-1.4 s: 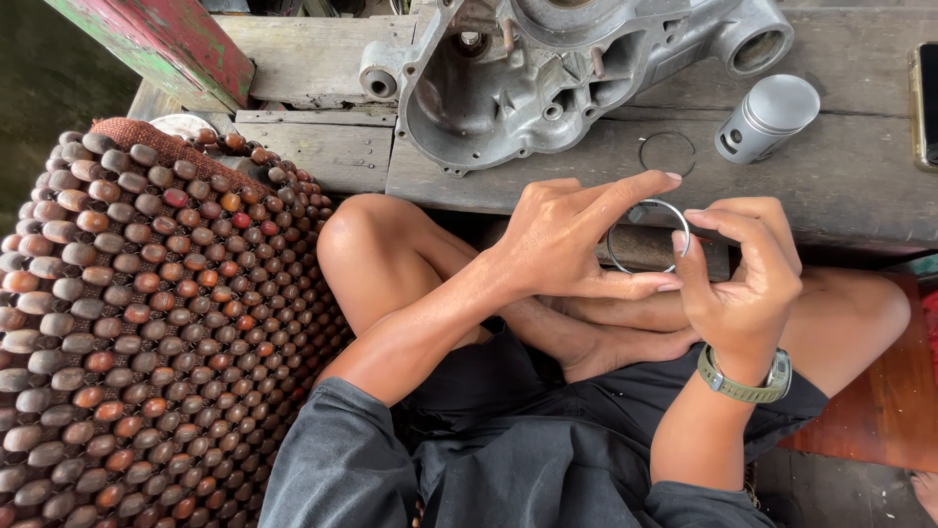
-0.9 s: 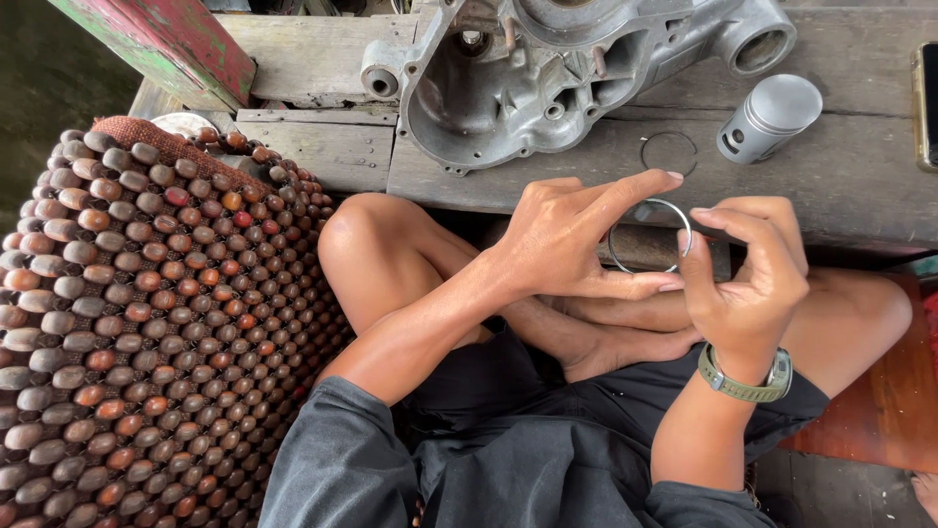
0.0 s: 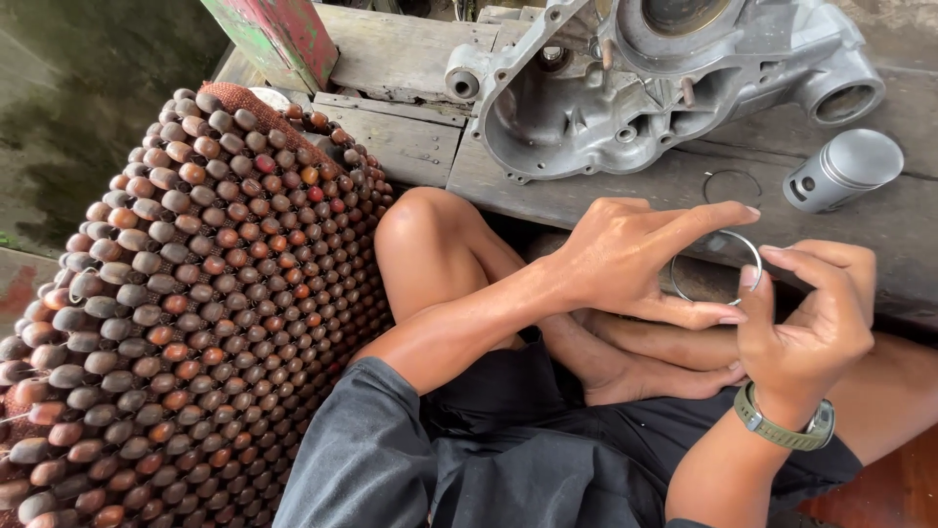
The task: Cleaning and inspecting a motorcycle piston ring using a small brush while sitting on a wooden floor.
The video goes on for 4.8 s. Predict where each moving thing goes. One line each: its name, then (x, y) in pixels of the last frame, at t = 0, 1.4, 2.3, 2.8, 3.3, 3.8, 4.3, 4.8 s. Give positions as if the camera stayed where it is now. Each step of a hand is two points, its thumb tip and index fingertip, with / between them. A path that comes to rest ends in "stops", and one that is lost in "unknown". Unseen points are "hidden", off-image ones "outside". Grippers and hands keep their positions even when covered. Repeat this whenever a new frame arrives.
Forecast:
right hand: (752, 269)/(771, 252) (749, 271)/(766, 252) (732, 269)/(754, 253) (739, 269)/(760, 255) (742, 271)/(763, 254) stops

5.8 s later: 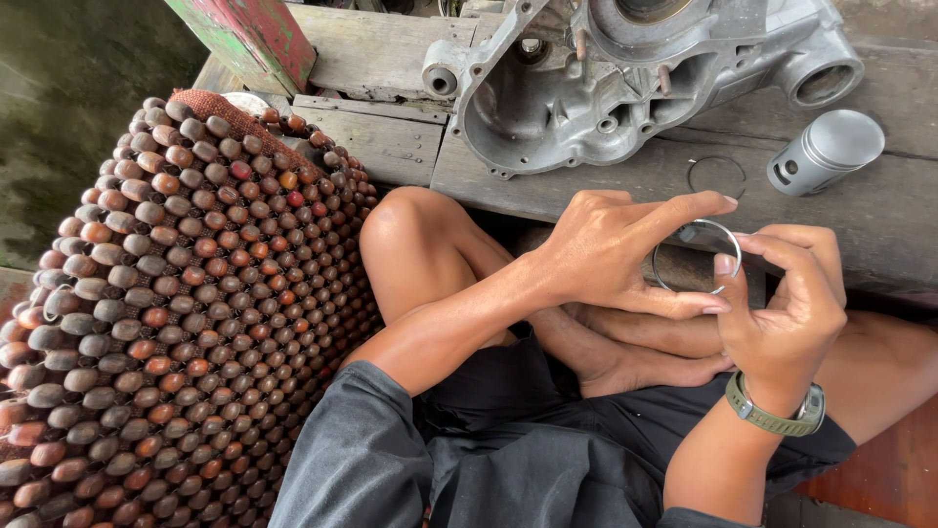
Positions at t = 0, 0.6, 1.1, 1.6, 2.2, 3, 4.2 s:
right hand: (716, 256)/(740, 242) (734, 259)/(753, 242) (741, 257)/(761, 243) (745, 253)/(766, 243) (718, 255)/(739, 241) (737, 255)/(759, 242) (741, 253)/(762, 241)

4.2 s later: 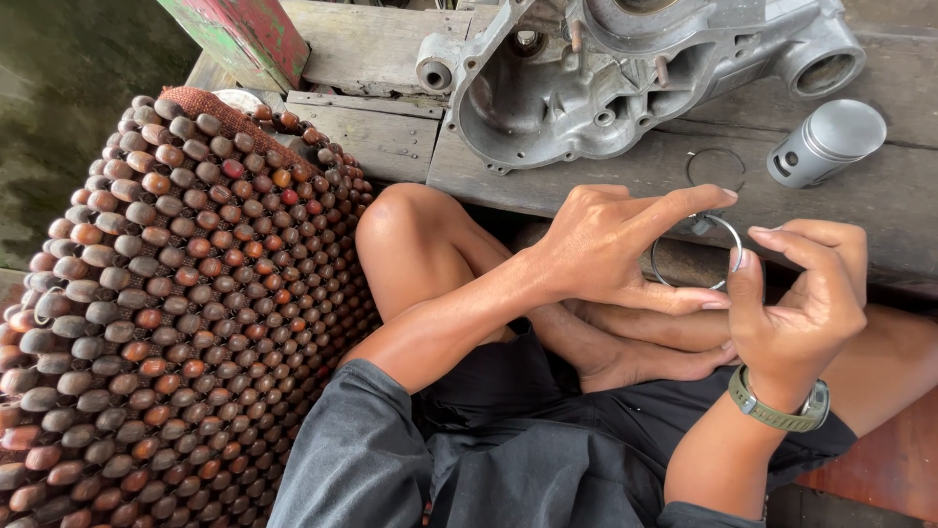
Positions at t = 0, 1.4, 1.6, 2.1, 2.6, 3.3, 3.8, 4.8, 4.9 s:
small dark brush: (702, 226) (697, 224) (684, 228) (693, 226) (701, 227) (682, 229) (677, 231) (700, 227) (698, 227)
right hand: (741, 249)/(761, 237) (733, 250)/(757, 237) (721, 251)/(741, 236) (731, 248)/(753, 237) (740, 250)/(760, 238) (718, 255)/(737, 238) (730, 253)/(750, 237) stops

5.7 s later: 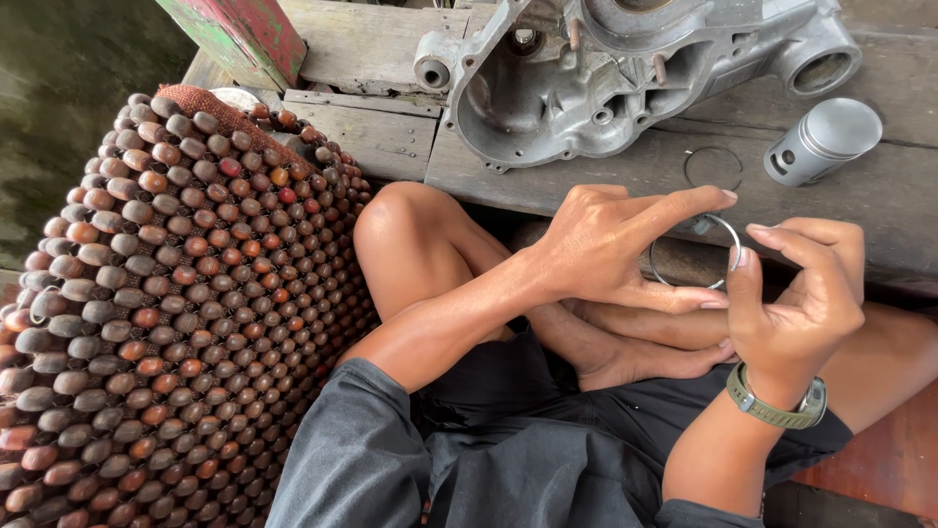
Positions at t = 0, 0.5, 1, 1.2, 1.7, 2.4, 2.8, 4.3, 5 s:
small dark brush: (702, 226) (701, 224) (689, 224) (691, 222) (702, 222) (679, 226) (678, 225) (697, 225) (691, 226)
right hand: (740, 249)/(759, 235) (739, 246)/(760, 234) (724, 250)/(746, 235) (728, 245)/(750, 233) (741, 243)/(763, 233) (715, 247)/(739, 233) (711, 247)/(732, 234) (734, 245)/(757, 234) (727, 248)/(749, 235)

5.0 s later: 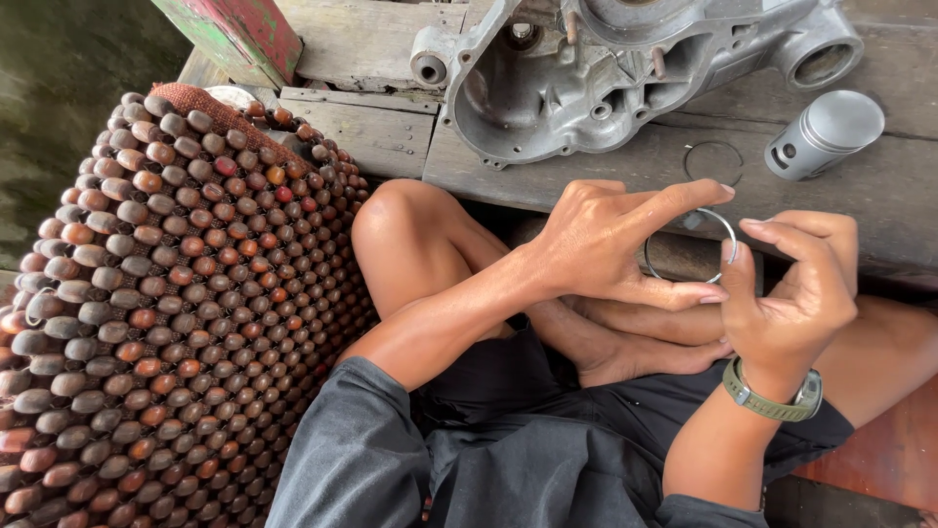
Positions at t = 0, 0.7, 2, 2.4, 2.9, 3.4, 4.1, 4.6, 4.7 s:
left hand: (712, 293)/(713, 193) (716, 295)/(717, 192) (713, 288)/(712, 199) (713, 296)/(714, 184) (711, 291)/(704, 181) (710, 293)/(696, 185) stops

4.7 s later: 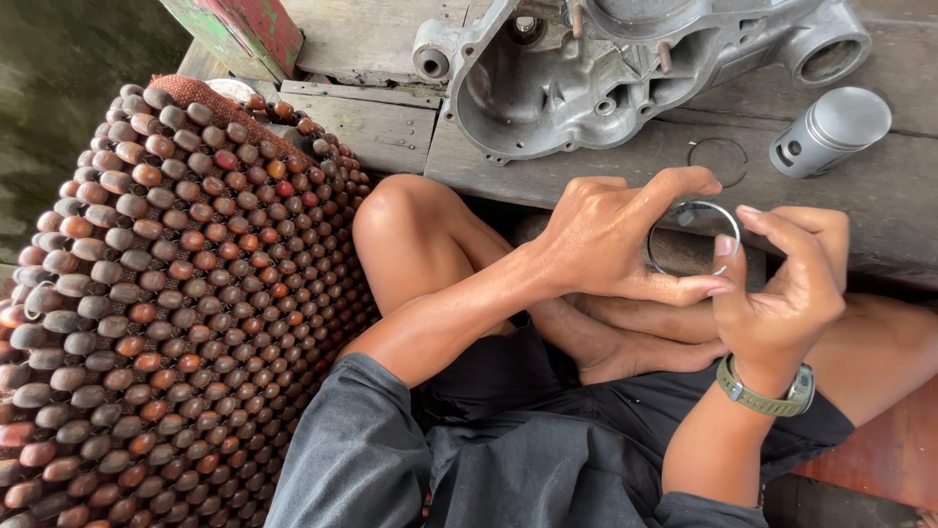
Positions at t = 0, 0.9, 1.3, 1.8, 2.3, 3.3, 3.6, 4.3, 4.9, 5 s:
small dark brush: (686, 216) (700, 215) (709, 215) (706, 215) (699, 216) (709, 216) (711, 217) (704, 215) (695, 211) (703, 212)
right hand: (721, 241)/(745, 214) (730, 236)/(759, 226) (740, 239)/(768, 225) (733, 237)/(765, 225) (724, 237)/(756, 227) (745, 238)/(770, 223) (748, 239)/(772, 225) (731, 239)/(759, 225) stops

